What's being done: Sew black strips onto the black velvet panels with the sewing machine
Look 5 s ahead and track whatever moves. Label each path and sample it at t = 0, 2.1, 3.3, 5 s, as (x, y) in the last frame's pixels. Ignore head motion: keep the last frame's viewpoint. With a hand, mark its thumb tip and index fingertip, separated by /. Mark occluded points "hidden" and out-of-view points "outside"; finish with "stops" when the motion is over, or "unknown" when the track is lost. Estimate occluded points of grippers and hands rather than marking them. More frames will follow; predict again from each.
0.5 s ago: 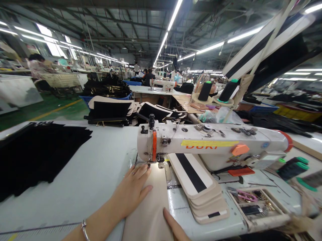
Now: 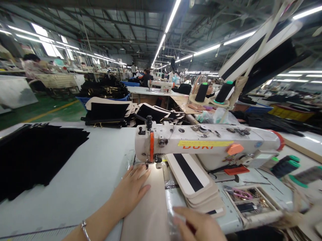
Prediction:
beige panel with black stripe: (147, 206) (141, 200) (145, 208) (157, 208)
black velvet panel with zipper: (43, 155) (29, 154) (89, 216) (124, 208)
left hand: (148, 185)/(151, 172) (25, 177)/(34, 164) (111, 163)/(109, 162) (141, 182)/(147, 174)
right hand: (176, 214)/(171, 207) (148, 193)/(143, 180) (147, 192)/(144, 176) (146, 191)/(145, 175)

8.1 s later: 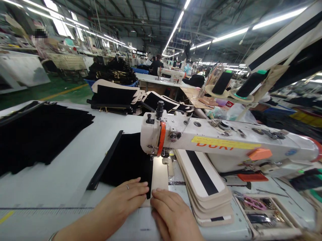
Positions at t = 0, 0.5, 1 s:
beige panel with black stripe: (159, 171) (160, 163) (157, 159)
black velvet panel with zipper: (126, 159) (127, 147) (128, 137)
left hand: (136, 199)/(149, 202) (140, 180)/(150, 180) (144, 165)/(152, 166)
right hand: (156, 211)/(150, 202) (154, 197)/(150, 180) (153, 182)/(152, 165)

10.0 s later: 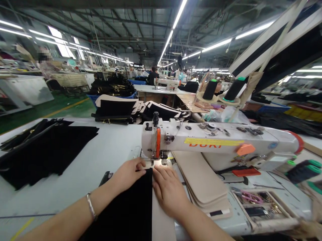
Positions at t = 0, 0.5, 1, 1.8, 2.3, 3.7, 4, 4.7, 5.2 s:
beige panel with black stripe: (161, 209) (161, 204) (161, 203) (161, 203) (161, 207) (162, 201) (162, 195) (162, 190) (161, 179)
black velvet panel with zipper: (126, 209) (133, 199) (133, 197) (133, 196) (131, 202) (124, 199) (126, 191) (127, 184) (128, 169)
left hand: (146, 170)/(147, 169) (147, 165)/(146, 161) (147, 164)/(148, 166) (147, 178)/(153, 170) (146, 178)/(152, 171) (146, 204)/(158, 189) (147, 188)/(157, 177) (139, 231)/(153, 233) (139, 206)/(153, 208)

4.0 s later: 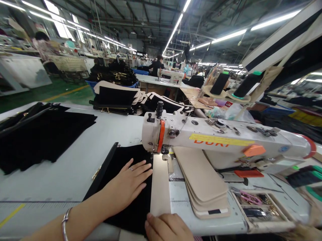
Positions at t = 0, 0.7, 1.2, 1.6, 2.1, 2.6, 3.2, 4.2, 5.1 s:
beige panel with black stripe: (160, 190) (160, 185) (160, 174) (160, 166) (158, 159) (156, 156) (155, 154) (148, 150) (120, 128)
black velvet panel with zipper: (122, 185) (122, 178) (124, 164) (127, 151) (129, 141) (130, 135) (130, 134) (130, 133) (117, 121)
left hand: (145, 182)/(156, 171) (134, 226)/(148, 228) (135, 200)/(150, 203) (141, 184)/(150, 185) (144, 166)/(151, 168) (146, 156)/(151, 159) (145, 156)/(151, 158) (142, 152)/(151, 150) (101, 136)/(108, 132)
right hand: (149, 224)/(143, 222) (149, 226)/(149, 218) (153, 206)/(149, 195) (155, 191)/(149, 180) (154, 177)/(151, 166) (153, 172)/(153, 160) (153, 173)/(153, 160) (156, 173)/(155, 159) (156, 174)/(150, 165)

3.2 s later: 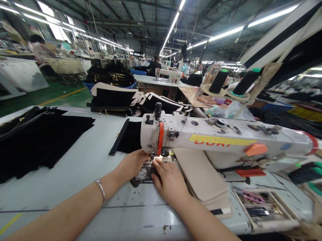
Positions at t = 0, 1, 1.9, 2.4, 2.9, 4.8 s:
beige panel with black stripe: (155, 157) (147, 153) (119, 132) (112, 60) (164, 105) (164, 105)
black velvet panel with zipper: (129, 137) (129, 135) (117, 124) (138, 111) (154, 100) (154, 100)
beige rounded panel: (200, 174) (200, 174) (200, 174) (200, 174) (200, 174) (149, 208)
left hand: (145, 159)/(152, 161) (142, 154)/(151, 152) (99, 140)/(106, 136) (101, 82)/(101, 80) unknown
right hand: (154, 176)/(153, 163) (156, 176)/(155, 161) (157, 177)/(151, 168) (156, 177)/(151, 168) (159, 184)/(154, 175) unknown

